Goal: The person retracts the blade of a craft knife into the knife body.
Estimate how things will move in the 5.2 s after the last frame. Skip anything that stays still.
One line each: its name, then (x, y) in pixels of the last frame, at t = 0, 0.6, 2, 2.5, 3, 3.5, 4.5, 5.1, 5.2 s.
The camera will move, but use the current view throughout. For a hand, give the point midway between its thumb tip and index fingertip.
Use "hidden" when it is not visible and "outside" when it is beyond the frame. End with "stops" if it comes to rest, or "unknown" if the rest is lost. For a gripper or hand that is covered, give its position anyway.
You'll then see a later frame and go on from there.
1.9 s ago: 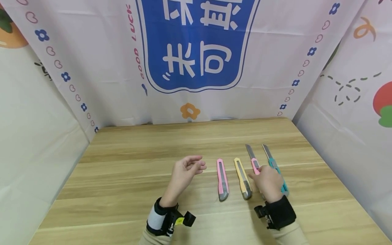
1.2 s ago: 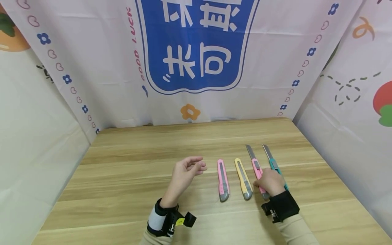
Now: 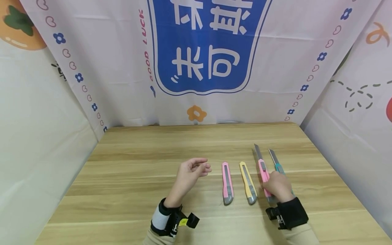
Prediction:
pink craft knife: (265, 174) (256, 162) (219, 147) (211, 146) (217, 151) (219, 155) stops
right hand: (260, 186) (251, 171) (212, 157) (205, 154) (208, 143) stops

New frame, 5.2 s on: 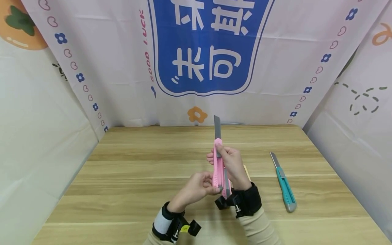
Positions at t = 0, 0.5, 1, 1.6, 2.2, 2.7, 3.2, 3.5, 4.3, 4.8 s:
left hand: (214, 186) (215, 186) (214, 183) (213, 183) (213, 181) stops

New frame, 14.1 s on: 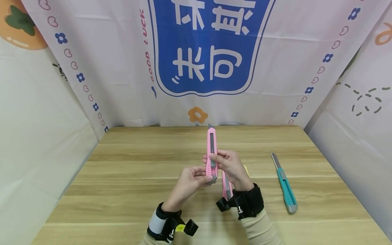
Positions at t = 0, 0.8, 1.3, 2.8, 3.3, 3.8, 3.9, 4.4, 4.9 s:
right hand: (203, 154) (209, 148) (207, 150) (206, 152) (205, 153) (204, 154) (204, 154) (204, 153) (206, 150)

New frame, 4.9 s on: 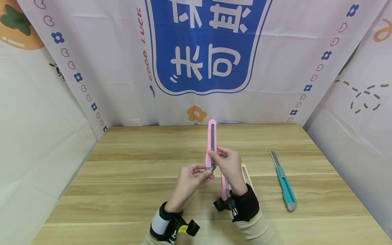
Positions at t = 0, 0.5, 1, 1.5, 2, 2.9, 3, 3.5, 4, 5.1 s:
pink craft knife: (211, 146) (214, 144) (215, 146) (244, 154) (267, 175) (266, 183) stops
right hand: (205, 149) (202, 151) (206, 151) (235, 159) (261, 183) (260, 193) (261, 193) (261, 193) (270, 183) (277, 187)

